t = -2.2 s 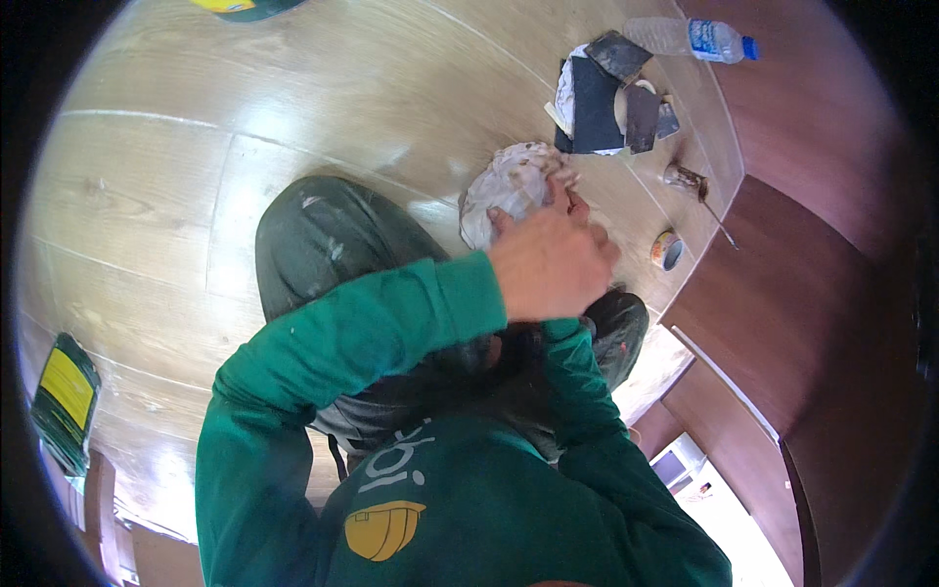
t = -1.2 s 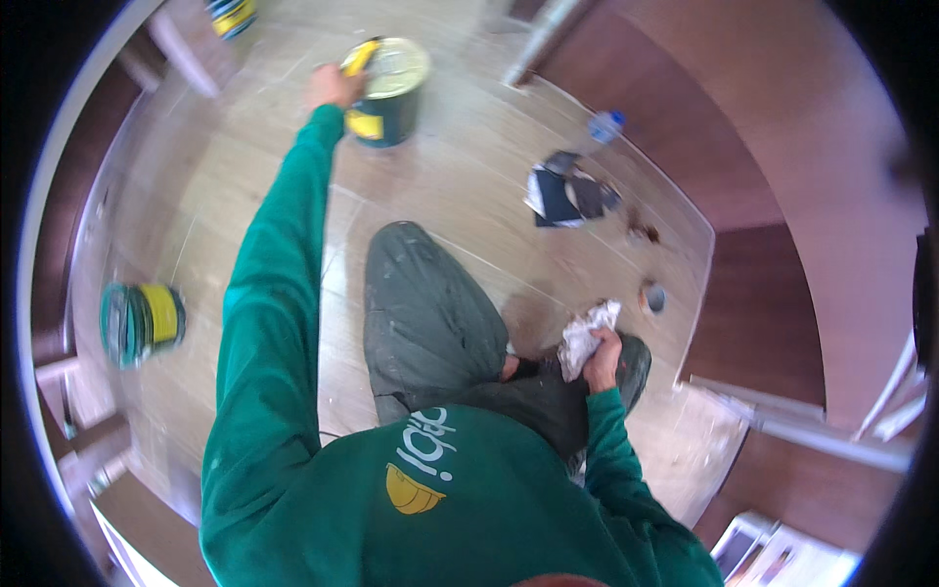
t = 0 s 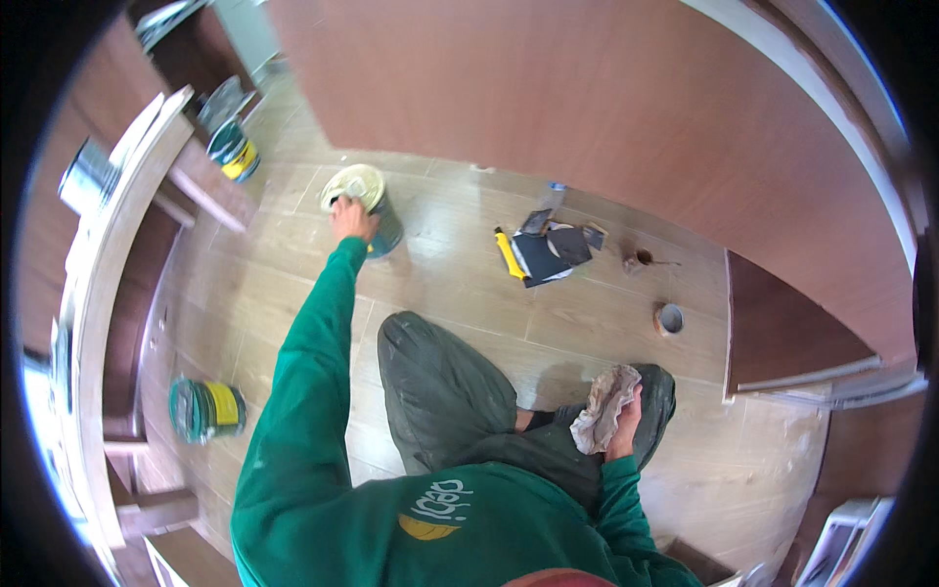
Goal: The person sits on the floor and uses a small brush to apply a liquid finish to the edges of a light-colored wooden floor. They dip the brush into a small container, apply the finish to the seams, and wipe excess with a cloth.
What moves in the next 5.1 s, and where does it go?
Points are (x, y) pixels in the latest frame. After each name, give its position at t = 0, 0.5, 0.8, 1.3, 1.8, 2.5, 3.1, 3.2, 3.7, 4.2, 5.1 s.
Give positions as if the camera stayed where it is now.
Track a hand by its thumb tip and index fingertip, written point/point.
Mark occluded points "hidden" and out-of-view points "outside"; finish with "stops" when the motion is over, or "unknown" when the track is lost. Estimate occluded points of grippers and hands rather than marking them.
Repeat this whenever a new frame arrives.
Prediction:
stained white cloth: (605, 406) (598, 413) (587, 410) (594, 401) (589, 360) (569, 348) (582, 347) (587, 346) (535, 359) (512, 362) (508, 370)
green and yellow metal can with spout: (364, 213) (361, 244) (346, 238) (370, 262) (565, 310) (615, 346) (600, 344) (592, 343) (568, 345) (514, 354) (479, 350)
left hand: (370, 217)/(358, 204) (345, 223)/(335, 217) (334, 207)/(336, 195) (363, 255)/(350, 224) (449, 276)/(509, 284) (508, 319)/(543, 328) (503, 318)/(535, 330) (496, 319)/(530, 332) (472, 320)/(515, 329) (436, 341)/(475, 348) (421, 339)/(460, 336)
right hand: (636, 386)/(618, 372) (627, 396)/(609, 386) (610, 392)/(596, 383) (619, 390)/(605, 373) (610, 347)/(615, 329) (603, 329)/(575, 309) (614, 342)/(594, 317) (619, 347)/(605, 319) (570, 355)/(579, 357) (516, 360)/(525, 342) (490, 335)/(495, 311)

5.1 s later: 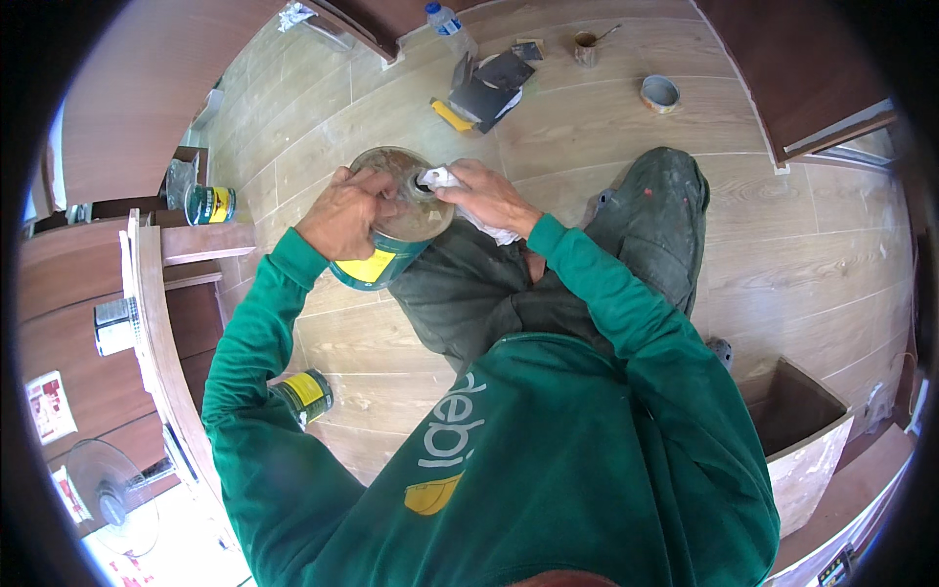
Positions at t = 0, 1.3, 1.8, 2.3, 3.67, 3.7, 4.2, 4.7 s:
stained white cloth: (484, 217) (469, 239) (482, 242) (498, 251) (491, 246) (495, 242) (524, 214) (530, 213)
green and yellow metal can with spout: (389, 217) (379, 213) (377, 224) (390, 228) (360, 191) (362, 189) (388, 161) (402, 147)
left hand: (367, 236)/(402, 212) (415, 238)/(413, 228) (451, 274)/(459, 262) (285, 258)/(282, 259) (258, 226)/(290, 187) (257, 226)/(290, 192) (284, 208)/(322, 171) (291, 175)/(328, 147)
right hand: (440, 194)/(442, 169) (419, 204)/(430, 206) (431, 212)/(443, 214) (454, 213)/(464, 220) (464, 178)/(457, 185) (463, 170)/(460, 184) (481, 146)/(474, 154) (501, 153)/(491, 157)

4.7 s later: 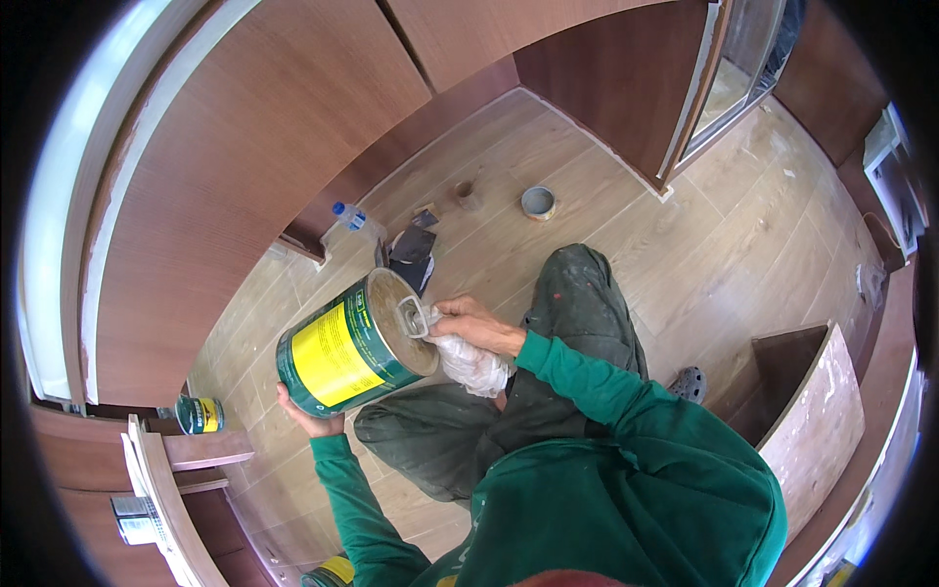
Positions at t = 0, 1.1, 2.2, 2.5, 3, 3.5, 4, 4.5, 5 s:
stained white cloth: (471, 362) (441, 337) (356, 387) (412, 311) (500, 273) (560, 249) (529, 260) (542, 251) (521, 232)
green and yellow metal can with spout: (354, 345) (346, 322) (321, 366) stops
left hand: (274, 385)/(296, 357) (286, 362)/(298, 350) (305, 392)/(321, 387) (316, 411)/(311, 406) (339, 396)/(327, 385) (330, 431)/(330, 426) outside outside (331, 470)/(317, 463)
right hand: (430, 325)/(424, 330) (401, 312)/(401, 305) (319, 372)/(325, 368) (408, 260)/(406, 260) (494, 216)/(467, 229) (552, 201)/(526, 214) (513, 217)/(494, 236) (526, 200)/(508, 218) (482, 199)/(486, 214)

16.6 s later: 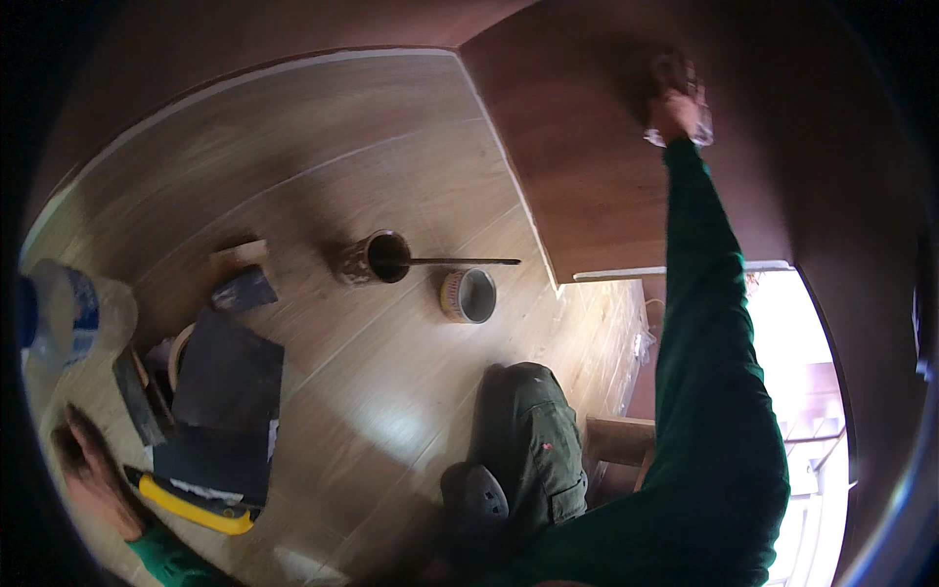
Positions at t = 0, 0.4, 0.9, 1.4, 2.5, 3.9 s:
stained white cloth: (679, 100) (607, 114) (521, 122) (546, 77) (417, 17) (377, 34)
right hand: (658, 99)/(664, 89) (642, 107)/(639, 90) (548, 75)/(531, 65) (571, 22)/(562, 12) (447, 3)/(436, 13) (416, 28)/(417, 34)

